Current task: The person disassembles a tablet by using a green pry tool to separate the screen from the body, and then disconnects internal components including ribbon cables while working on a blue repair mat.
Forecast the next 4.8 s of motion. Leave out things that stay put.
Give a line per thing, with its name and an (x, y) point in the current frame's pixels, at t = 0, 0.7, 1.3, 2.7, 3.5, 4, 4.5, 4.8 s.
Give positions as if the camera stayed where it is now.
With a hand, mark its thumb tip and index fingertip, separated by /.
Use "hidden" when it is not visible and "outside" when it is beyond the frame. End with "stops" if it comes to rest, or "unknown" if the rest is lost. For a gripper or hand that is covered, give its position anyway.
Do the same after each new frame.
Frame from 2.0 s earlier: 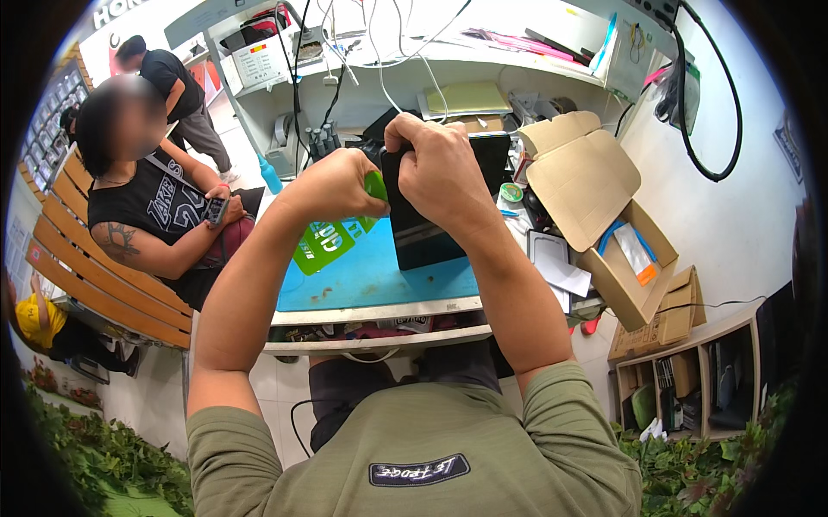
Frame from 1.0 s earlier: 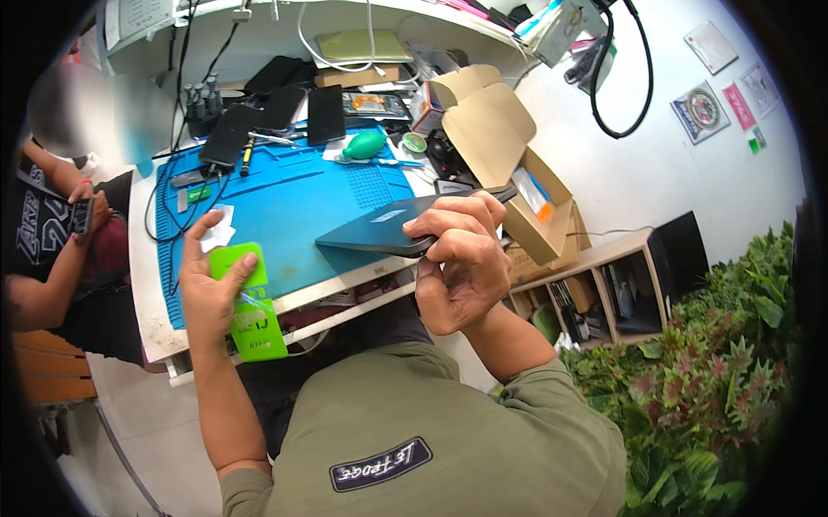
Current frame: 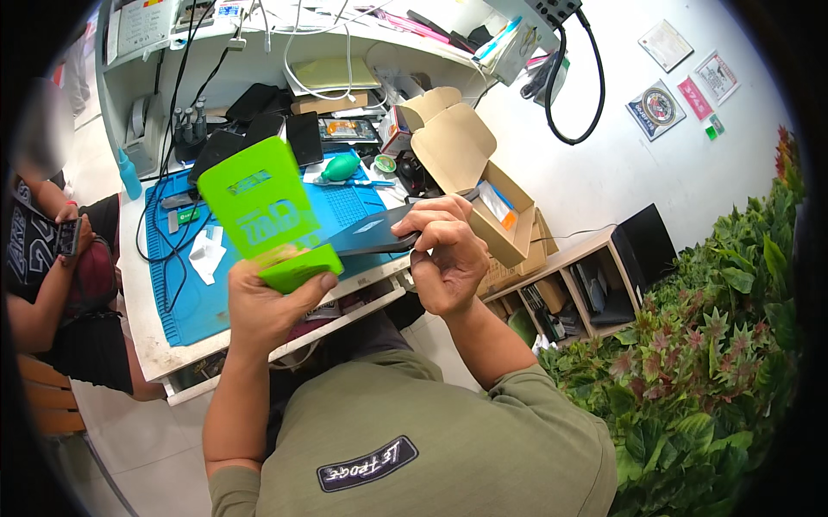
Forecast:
black tablet: (378, 233) (388, 220) (395, 206) (374, 183) (370, 182) (375, 173) (375, 174) (365, 178)
green plastic pry card: (268, 217) (313, 230) (337, 199) (252, 176) (259, 232) (223, 139) (253, 123) (258, 142)
left hand: (330, 278)/(320, 259) (367, 244)/(358, 228) (359, 230)/(353, 205) (294, 215)/(288, 204) (293, 252)/(286, 246) (289, 180)/(286, 171) (300, 170)/(295, 160) (295, 190)/(294, 178)
right hand: (425, 253)/(423, 248) (418, 231)/(415, 224) (409, 218)/(399, 206) (322, 142)/(333, 137) (319, 135)/(326, 133) (334, 119)/(326, 129) (336, 122)/(330, 127) (329, 123)/(326, 122)

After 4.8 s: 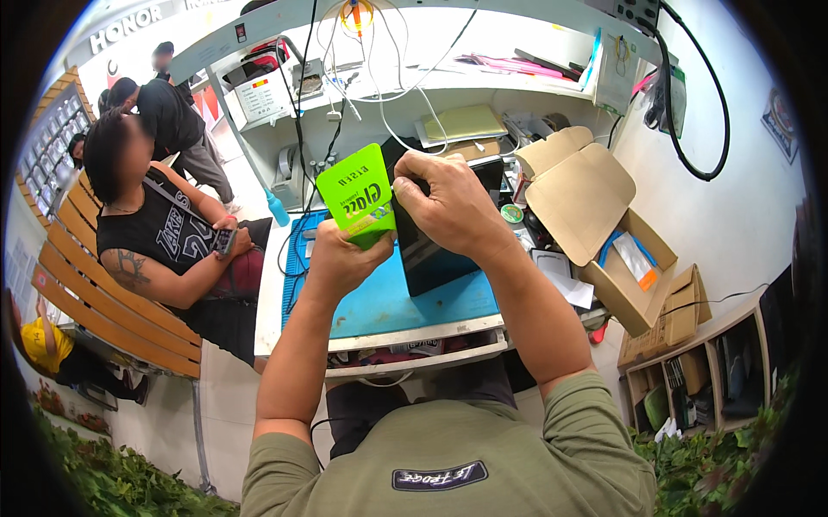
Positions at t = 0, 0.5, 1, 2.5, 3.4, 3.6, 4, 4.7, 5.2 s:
black tablet: (442, 230) (425, 245) (423, 240) (427, 242) (431, 244) (433, 243) (439, 234) (430, 220) (430, 218)
green plastic pry card: (358, 196) (375, 198) (371, 194) (345, 203) (376, 195) (370, 195) (359, 195) (358, 187) (356, 186)
small blue squeeze bottle: (277, 208) (277, 208) (277, 208) (277, 208) (277, 208) (277, 208) (277, 208) (277, 208) (256, 201)
left hand: (392, 237)/(391, 226) (404, 238)/(400, 222) (398, 220)/(391, 205) (401, 226)/(393, 211) (402, 234)/(398, 215) (400, 237)/(395, 221) (395, 236)/(389, 230) (271, 210)/(253, 206) (270, 204)/(256, 202)
right hand: (400, 182)/(405, 180) (399, 189)/(415, 187) (410, 198)/(423, 196) (418, 194)/(423, 194) (409, 199)/(421, 192) (405, 193)/(415, 185) (389, 184)/(402, 173) (381, 167)/(395, 162) (377, 168)/(392, 163)

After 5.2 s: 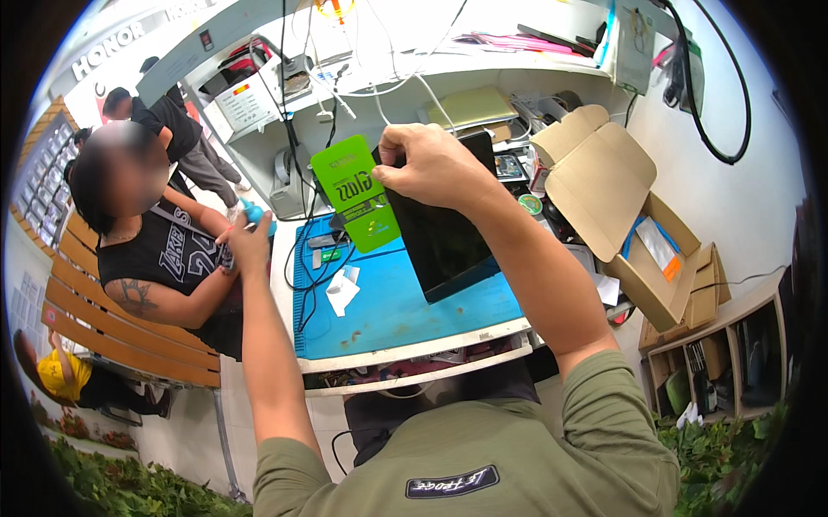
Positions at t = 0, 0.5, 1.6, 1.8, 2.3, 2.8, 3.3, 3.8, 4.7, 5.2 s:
black tablet: (444, 222) (446, 221) (446, 224) (449, 225) (459, 226) (459, 246) stops
green plastic pry card: (357, 194) (356, 189) (359, 195) (361, 198) (369, 201) (362, 204) (356, 206) (345, 201) (357, 233) (359, 244)
small blue squeeze bottle: (255, 213) (336, 245) (259, 226) (267, 220) (281, 216) stops
left hand: (270, 214)/(255, 212) (339, 252)/(327, 220) (273, 229)/(265, 198) (275, 222)/(265, 205) (266, 212)/(244, 202) (406, 251)/(400, 239) (407, 248)/(398, 249) (406, 239)/(395, 240) (412, 263)/(396, 261) (414, 270)/(397, 268)
right hand: (379, 172)/(395, 163) (380, 168)/(391, 158) (386, 172)/(398, 161) (390, 176)/(400, 164) (394, 188)/(409, 179) (397, 194)/(408, 180) (405, 194)/(406, 187) (405, 200)/(409, 190) (392, 199)/(407, 189) (387, 200)/(406, 189)

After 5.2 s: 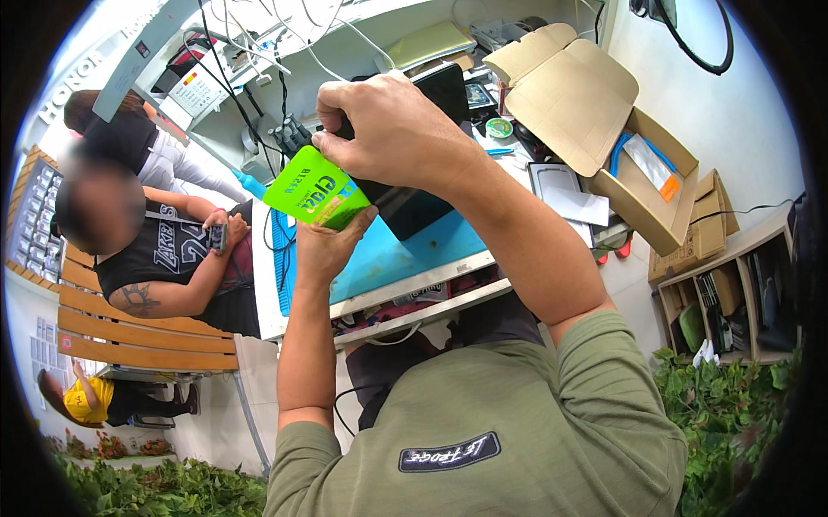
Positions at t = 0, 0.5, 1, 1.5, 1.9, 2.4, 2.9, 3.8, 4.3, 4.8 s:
green plastic pry card: (317, 193) (322, 199) (326, 203) (325, 202) (291, 164) (322, 187) (328, 197) (354, 225) (363, 229) (303, 205)
left hand: (376, 209)/(360, 210) (377, 215)/(363, 214) (378, 218)/(365, 215) (378, 216)/(368, 216) (359, 189)/(348, 189) (376, 211)/(365, 210) (378, 218)/(366, 215) (394, 238)/(383, 232) (399, 246)/(388, 237) (364, 219)/(356, 214)
right hand: (319, 140)/(340, 126) (324, 142)/(330, 127) (319, 144)/(340, 124) (323, 143)/(342, 125) (319, 115)/(341, 129) (326, 129)/(341, 124) (323, 129)/(332, 127) (324, 142)/(334, 126) stops

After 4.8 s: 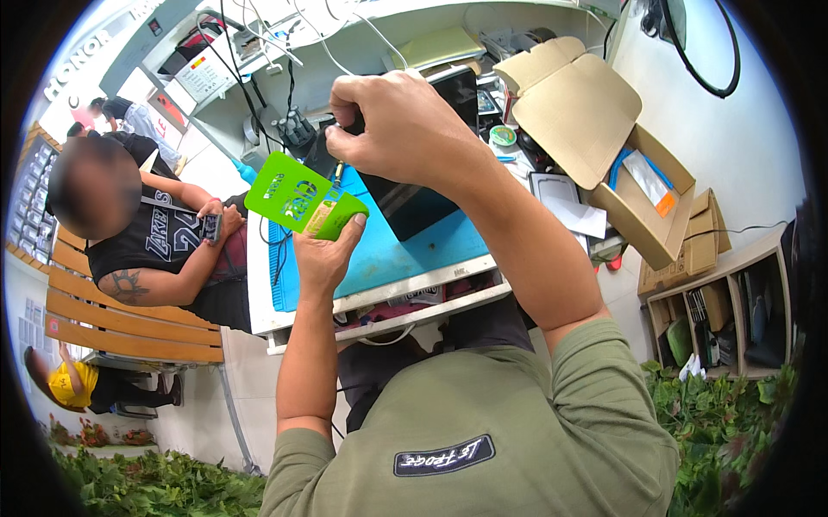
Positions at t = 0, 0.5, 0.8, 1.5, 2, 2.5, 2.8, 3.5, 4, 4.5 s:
black tablet: (414, 172) (418, 169) (415, 173) (415, 173) (417, 175) (409, 172) (397, 172) (399, 198) (410, 191) (419, 193)
green plastic pry card: (304, 199) (326, 190) (340, 204) (365, 229) (362, 229) (329, 200) (297, 230) (397, 307) (413, 287) (408, 285)
left hand: (364, 217)/(357, 212) (373, 205)/(364, 197) (382, 223)/(373, 216) (395, 245)/(386, 238) (397, 246)/(386, 237) (374, 222)/(368, 215) (357, 218)/(348, 210) (407, 256)/(382, 247) (413, 242)/(391, 238) (417, 240)/(393, 236)
right hand: (338, 135)/(354, 124) (339, 134)/(357, 120) (338, 135)/(357, 121) (335, 136)/(343, 121) (336, 133)/(353, 120) (341, 130)/(357, 125) (367, 137)/(381, 133) (416, 175)/(428, 176) (420, 174)/(433, 172) (424, 181)/(443, 175)

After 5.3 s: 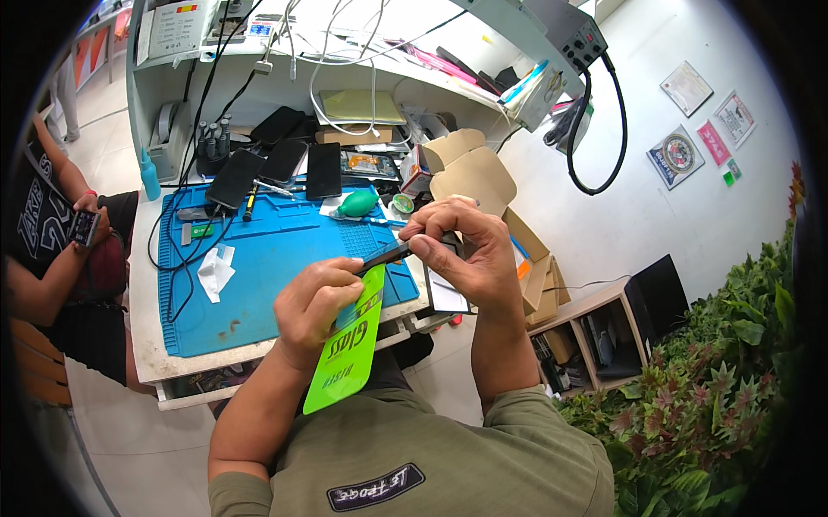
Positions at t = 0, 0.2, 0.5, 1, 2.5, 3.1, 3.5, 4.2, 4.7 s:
green plastic pry card: (347, 340) (343, 348) (352, 342) (345, 338) (290, 304) (331, 311) (322, 283) (307, 262) (282, 257)
left hand: (367, 292)/(354, 289) (371, 293)/(357, 291) (380, 286)/(361, 284) (372, 274)/(357, 283) (363, 264)/(344, 264) (367, 256)/(354, 256) (364, 249)/(361, 250) (337, 254)/(340, 245) (309, 268)/(308, 250)
right hand: (410, 247)/(427, 246) (409, 247)/(427, 246) (410, 245)/(427, 244) (412, 237)/(425, 237) (400, 232)/(415, 231) (399, 227)/(412, 226) (400, 227)/(413, 228) (389, 218)/(404, 221) (348, 206)/(392, 192)

